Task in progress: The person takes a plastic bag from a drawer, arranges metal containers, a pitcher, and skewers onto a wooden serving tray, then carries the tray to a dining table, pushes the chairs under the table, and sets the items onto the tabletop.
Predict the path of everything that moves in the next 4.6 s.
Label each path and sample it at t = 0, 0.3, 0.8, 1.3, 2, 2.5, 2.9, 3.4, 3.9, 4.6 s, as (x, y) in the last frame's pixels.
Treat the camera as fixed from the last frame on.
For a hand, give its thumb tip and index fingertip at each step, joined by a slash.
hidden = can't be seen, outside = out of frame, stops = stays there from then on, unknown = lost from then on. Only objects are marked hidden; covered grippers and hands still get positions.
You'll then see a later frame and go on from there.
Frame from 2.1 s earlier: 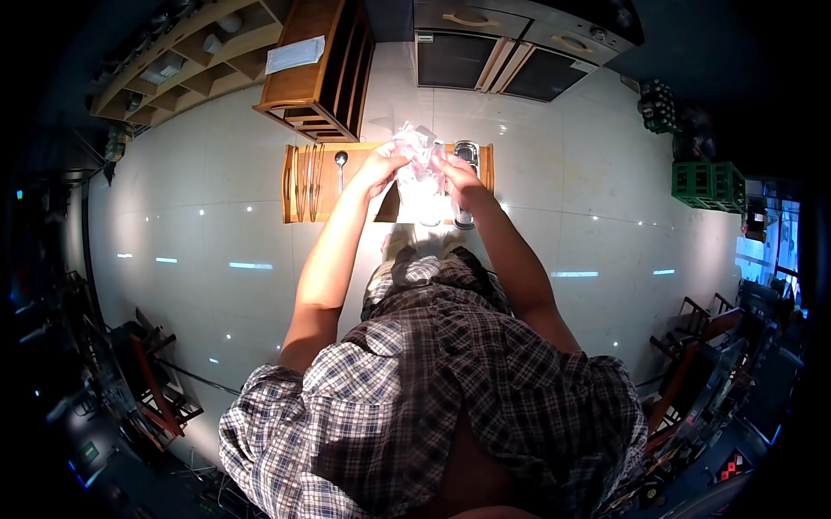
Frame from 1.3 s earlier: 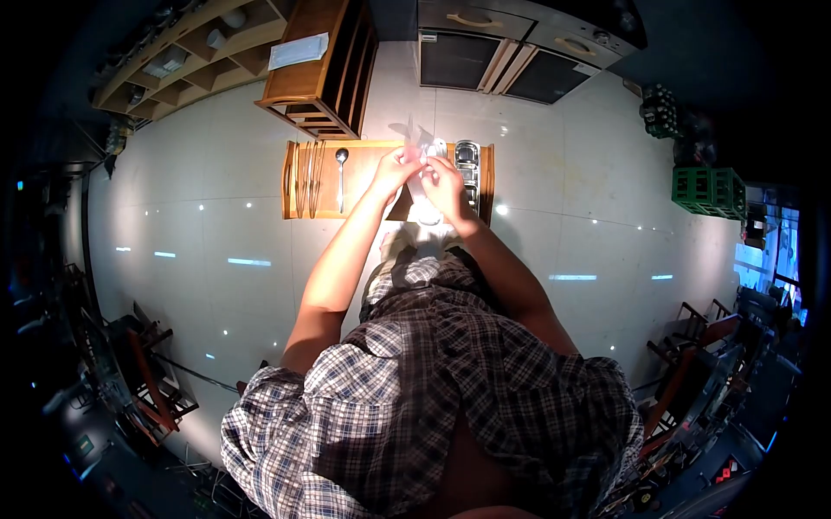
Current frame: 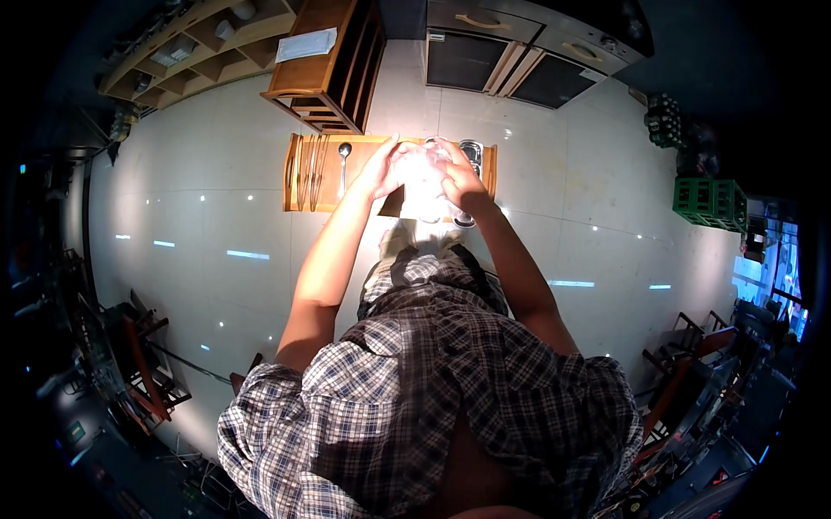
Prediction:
clear plastic bag: (421, 163) (428, 164) (432, 165) (431, 168) (419, 163) (417, 176) (423, 173) (432, 192) (471, 177) (451, 181)
left hand: (410, 149)/(419, 143) (418, 170)/(421, 158) (418, 165)/(425, 147) (420, 169)/(421, 163) (405, 171)/(405, 166) (403, 176)/(408, 168) (414, 187)/(425, 165) (424, 199)/(432, 188) (429, 181)/(423, 180) (421, 182)/(421, 182)
right hand: (444, 177)/(431, 163) (446, 175)/(436, 163) (437, 175)/(437, 162) (455, 172)/(448, 155) (423, 167)/(430, 150) (437, 166)/(431, 173) (437, 180)/(433, 177) (433, 206)/(434, 198) (476, 181)/(485, 175) (451, 179)/(454, 177)

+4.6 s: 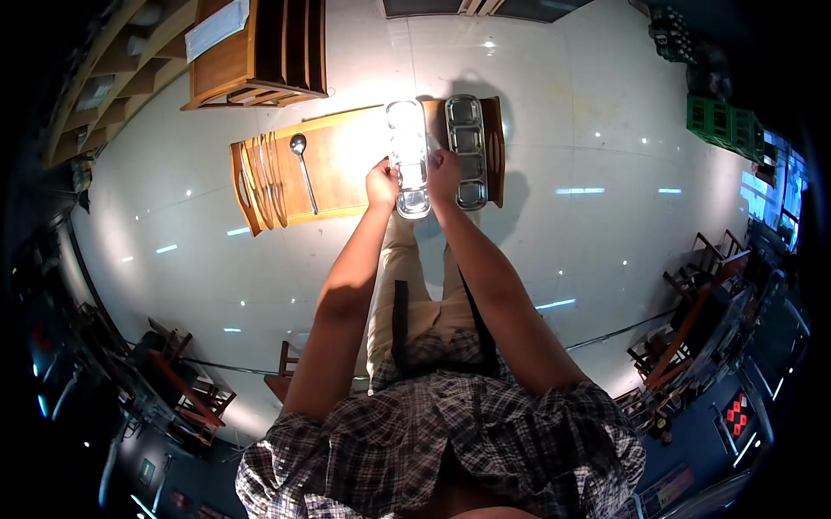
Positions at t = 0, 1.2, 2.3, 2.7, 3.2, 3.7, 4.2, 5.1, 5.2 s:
steel compartment tray: (409, 157) (403, 154) (390, 155) stops
steel compartment tray: (466, 152) (460, 150) (433, 150) (430, 149) stops
left hand: (396, 167)/(395, 166) (404, 172)/(380, 157) (458, 203)/(452, 183) (461, 204)/(450, 192) (417, 210)/(408, 198) (306, 264)/(293, 252) (203, 275)/(195, 261) (211, 190)/(223, 181) (218, 188)/(231, 181)
right hand: (434, 157)/(438, 153) (477, 166)/(482, 144) (464, 164)/(471, 158) (463, 166)/(469, 161) (463, 163)/(469, 156) (327, 205)/(316, 192) (236, 214)/(239, 203) (230, 204)/(236, 195) (230, 205)/(237, 197)

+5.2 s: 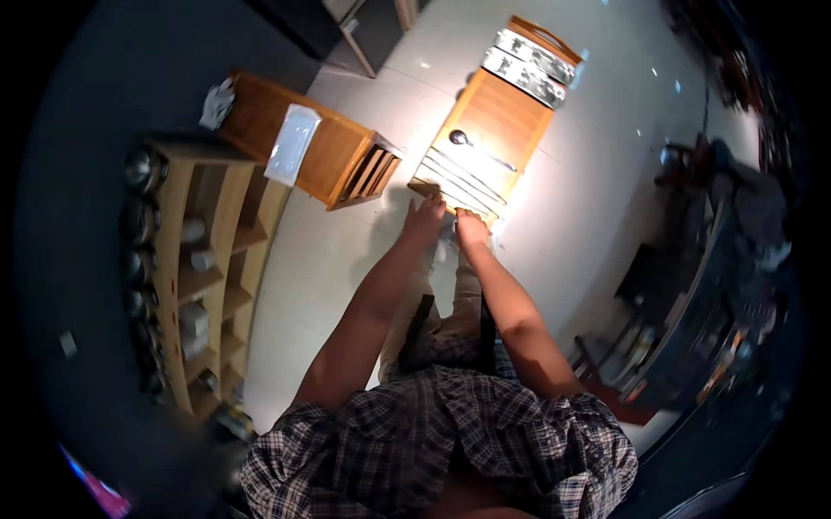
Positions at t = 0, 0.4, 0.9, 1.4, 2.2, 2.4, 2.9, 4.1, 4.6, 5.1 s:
steel compartment tray: (525, 78) (522, 83) (500, 125) (464, 184) (390, 285) (371, 307) (321, 349) (294, 392) stops
steel compartment tray: (535, 58) (533, 60) (514, 100) (481, 159) (404, 266) (383, 291) (327, 340) (294, 387) stops
wooden serving cart: (497, 122) (497, 125) (472, 169) (439, 222) (380, 299) (363, 317) (321, 351) (307, 390) (317, 397) (317, 397)
left hand: (436, 223)/(442, 206) (436, 210)/(436, 209) (406, 263)/(407, 260) (362, 314)/(365, 312) (311, 376)/(314, 373) (298, 386)/(301, 384) (268, 406)/(269, 405) (264, 437)/(266, 435) (220, 414)/(221, 412) (223, 377)/(218, 371)
right hand: (461, 225)/(460, 215) (460, 222)/(460, 221) (427, 277)/(428, 274) (384, 328)/(385, 326) (330, 388)/(330, 386) (315, 398)/(316, 395) (283, 414)/(284, 411) (278, 442)/(278, 437) (229, 418)/(232, 416) (228, 376)/(225, 370)

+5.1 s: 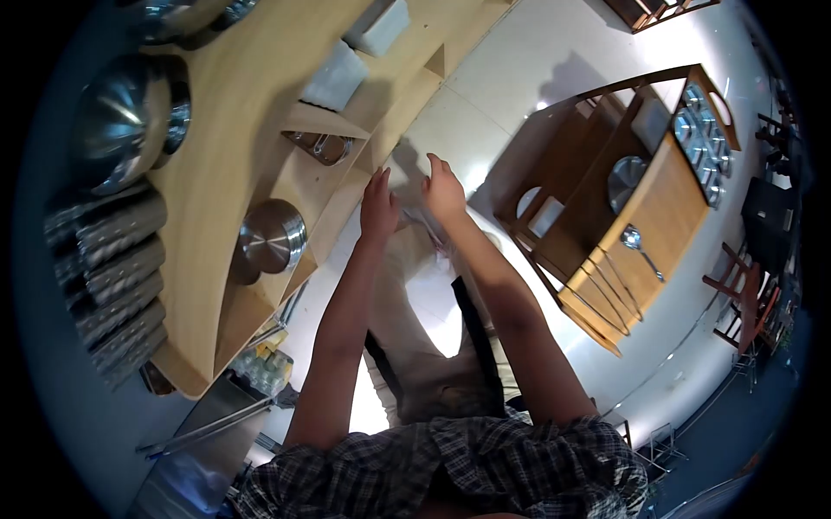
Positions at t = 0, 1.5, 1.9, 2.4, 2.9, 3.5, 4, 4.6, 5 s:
clear pitcher with white lid: hidden hidden (357, 119) (357, 131) (376, 136) (463, 158) (521, 279) (526, 489) (633, 483)
left hand: (393, 196)/(388, 170) (347, 105)/(333, 100) (355, 113)/(335, 112) (368, 130)/(350, 138) (390, 144)/(375, 143) (462, 183)/(444, 171) (509, 306)/(501, 301) (524, 488)/(510, 486) (623, 479)/(638, 479)
right hand: (429, 181)/(432, 157) (416, 134)/(418, 116) (414, 136)/(416, 119) (410, 137)/(413, 120) (395, 152)/(397, 129) (455, 192)/(481, 169) (529, 319)/(547, 278) (549, 473)/(556, 465) (643, 467)/(655, 458)

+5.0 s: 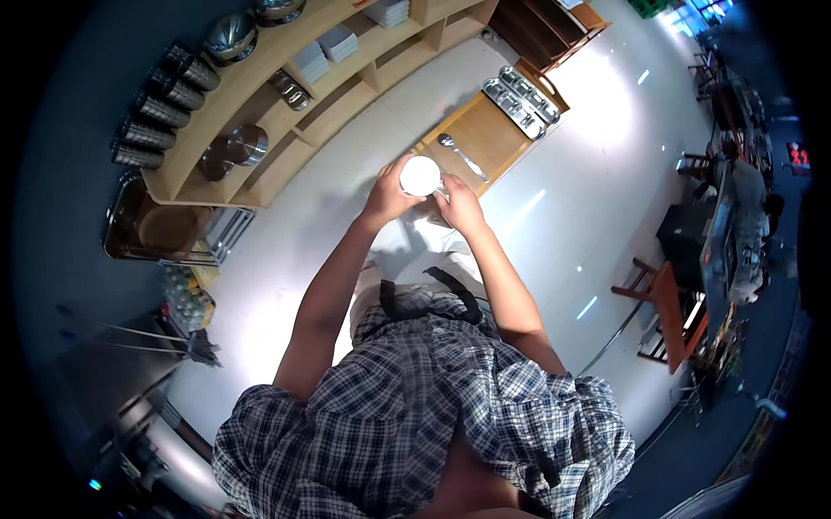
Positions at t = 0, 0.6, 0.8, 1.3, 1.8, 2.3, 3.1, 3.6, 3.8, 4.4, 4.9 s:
steel compartment tray: (514, 108) (514, 108) (514, 108) (514, 108) (514, 108) (514, 108) (513, 115) (511, 117) (511, 120) (512, 128) (513, 141)
steel compartment tray: (530, 95) (530, 95) (530, 95) (530, 95) (530, 95) (530, 95) (528, 101) (526, 103) (524, 105) (521, 107) (516, 115)
wooden serving cart: (484, 136) (484, 136) (484, 136) (484, 136) (484, 136) (484, 136) (482, 145) (480, 149) (482, 154) (496, 173) (507, 192)
clear pitcher with white lid: (419, 179) (508, 118) (507, 118) (508, 117) (511, 116) (513, 114) (502, 117) (500, 122) (503, 131) (520, 157) (534, 182)
left hand: (420, 197)/(410, 155) (440, 186)/(427, 163) (433, 191)/(423, 170) (444, 198)/(437, 180) (455, 186)/(452, 169) (444, 188)/(446, 173) (403, 192)/(416, 180) (411, 194)/(414, 190) (419, 208)/(419, 201) (461, 253)/(460, 246) (496, 279)/(493, 267)
right hand: (438, 193)/(440, 177) (518, 131)/(521, 127) (517, 129)/(523, 124) (522, 129)/(529, 128) (520, 135)/(528, 125) (516, 178)/(524, 168) (427, 208)/(431, 199) (430, 206)/(429, 201) (438, 217)/(436, 213) (476, 259)/(475, 256) (506, 283)/(503, 279)

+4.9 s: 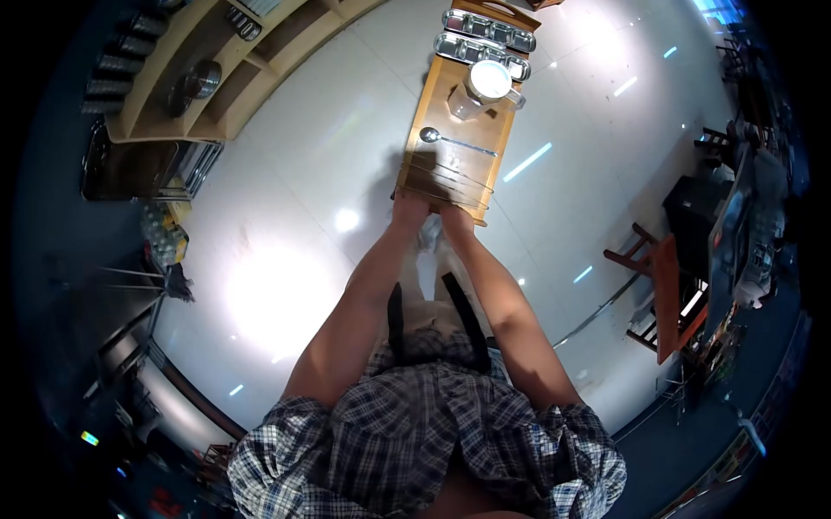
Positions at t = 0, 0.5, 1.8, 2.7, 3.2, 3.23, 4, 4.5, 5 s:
steel compartment tray: (482, 56) (495, 95) (372, 158) (395, 220) (418, 237) (420, 239) (441, 286) (455, 305) (460, 323)
steel compartment tray: (488, 30) (497, 68) (360, 138) (384, 204) (413, 222) (416, 224) (436, 275) (450, 293) (455, 313)
wooden serving cart: (467, 109) (492, 150) (396, 201) (418, 259) (433, 275) (435, 276) (454, 313) (466, 329) (470, 343)
clear pitcher with white lid: (480, 90) (505, 136) (387, 191) (407, 256) (429, 273) (431, 275) (451, 317) (465, 334) (472, 352)
left hand: (430, 204)/(428, 189) (477, 256)/(475, 249) (416, 294)/(416, 288) (436, 339)/(435, 334) (440, 351)/(441, 349) (441, 352)/(442, 350) (460, 378)/(460, 376) (470, 388)/(470, 385) (474, 398)/(474, 395)
right hand: (445, 211)/(443, 205) (499, 259)/(499, 258) (439, 285)/(439, 283) (457, 334)/(458, 334) (464, 346)/(463, 346) (465, 348)/(464, 347) (480, 374)/(480, 372) (490, 385)/(490, 383) (494, 397)/(493, 394)

